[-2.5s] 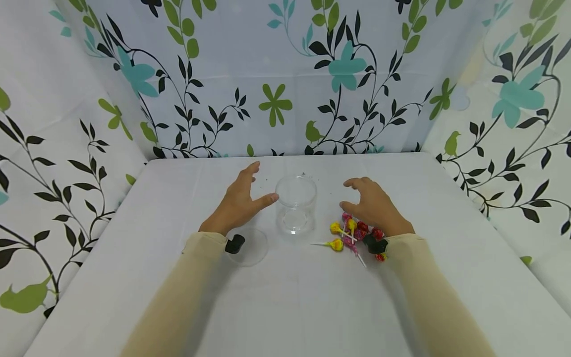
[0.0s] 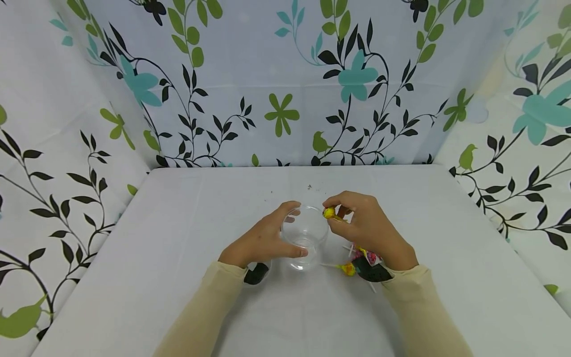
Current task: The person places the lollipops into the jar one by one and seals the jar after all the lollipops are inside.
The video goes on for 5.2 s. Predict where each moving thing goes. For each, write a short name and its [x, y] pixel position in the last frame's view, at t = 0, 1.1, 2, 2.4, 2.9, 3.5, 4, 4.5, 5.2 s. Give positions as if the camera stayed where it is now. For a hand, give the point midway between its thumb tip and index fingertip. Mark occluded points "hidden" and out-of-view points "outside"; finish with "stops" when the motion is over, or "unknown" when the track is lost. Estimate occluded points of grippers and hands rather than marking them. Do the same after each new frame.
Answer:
yellow lollipop: [329, 212] [301, 243] stops
pink lollipop: [355, 235] [355, 235] [355, 235] [355, 235] [355, 235] [354, 233] [353, 232] [355, 224] [358, 213]
right hand: [321, 214] [312, 223] [334, 209] [345, 208] [345, 225] [343, 237] [344, 240] [345, 230] [346, 218]

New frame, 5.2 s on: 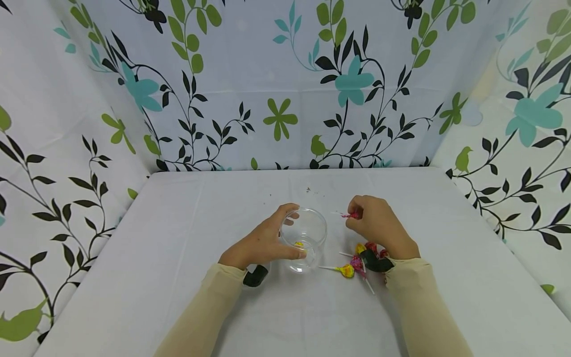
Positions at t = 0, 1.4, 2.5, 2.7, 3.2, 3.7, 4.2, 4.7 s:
pink lollipop: [355, 214] [353, 206] [338, 212] [334, 213] [328, 215] [325, 218] [323, 219] [309, 244]
right hand: [344, 219] [341, 208] [325, 215] [321, 217] [318, 219] stops

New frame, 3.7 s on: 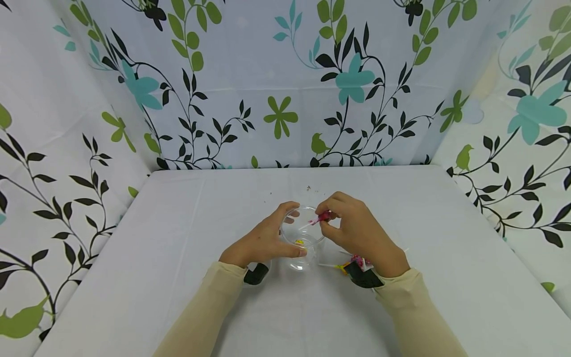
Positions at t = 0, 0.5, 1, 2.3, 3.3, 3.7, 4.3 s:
pink lollipop: [325, 216] [323, 217] [309, 242] stops
right hand: [315, 219] [311, 220] [314, 217] [352, 230] [360, 242] [359, 243] [358, 233]

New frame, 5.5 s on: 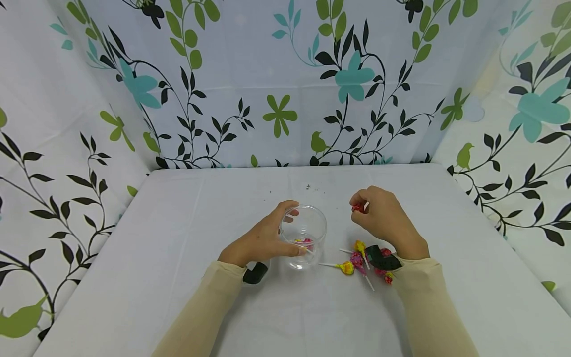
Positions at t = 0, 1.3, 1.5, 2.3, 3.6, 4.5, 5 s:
red lollipop: [358, 208] [337, 208] [334, 209] [325, 216] [295, 234] stops
right hand: [348, 210] [327, 211] [324, 213] [316, 218] [323, 212] [342, 207] [350, 226]

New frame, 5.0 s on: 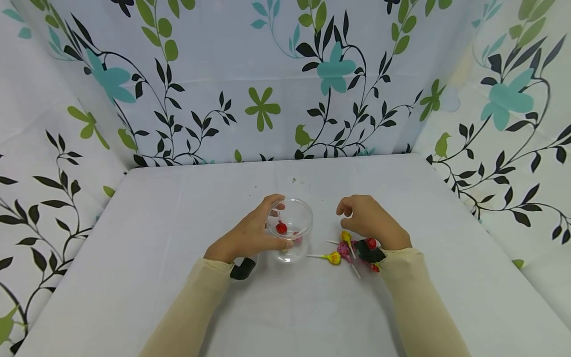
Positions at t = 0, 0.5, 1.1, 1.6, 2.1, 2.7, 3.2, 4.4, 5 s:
yellow lollipop: [346, 237] [346, 238] [344, 234] [342, 220] [341, 213] [337, 208] [333, 205] [315, 207] [309, 211]
right hand: [335, 219] [337, 234] [337, 235] [333, 224] [330, 216] [327, 211] [324, 206] [305, 209] [298, 212]

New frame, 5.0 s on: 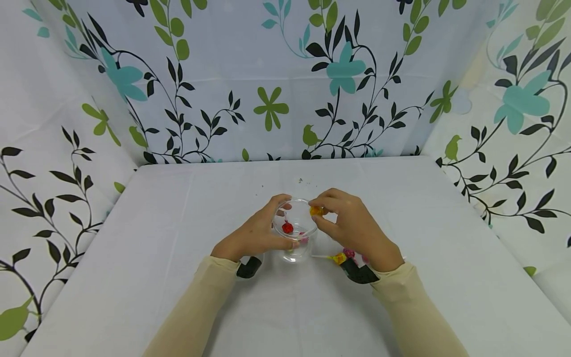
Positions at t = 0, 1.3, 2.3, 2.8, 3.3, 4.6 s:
yellow lollipop: [317, 211] [297, 235] stops
red lollipop: [377, 246] [377, 246] [377, 246] [380, 239] [378, 229] [365, 207]
right hand: [306, 212] [326, 199] [366, 218] [369, 241] [369, 236] [355, 209]

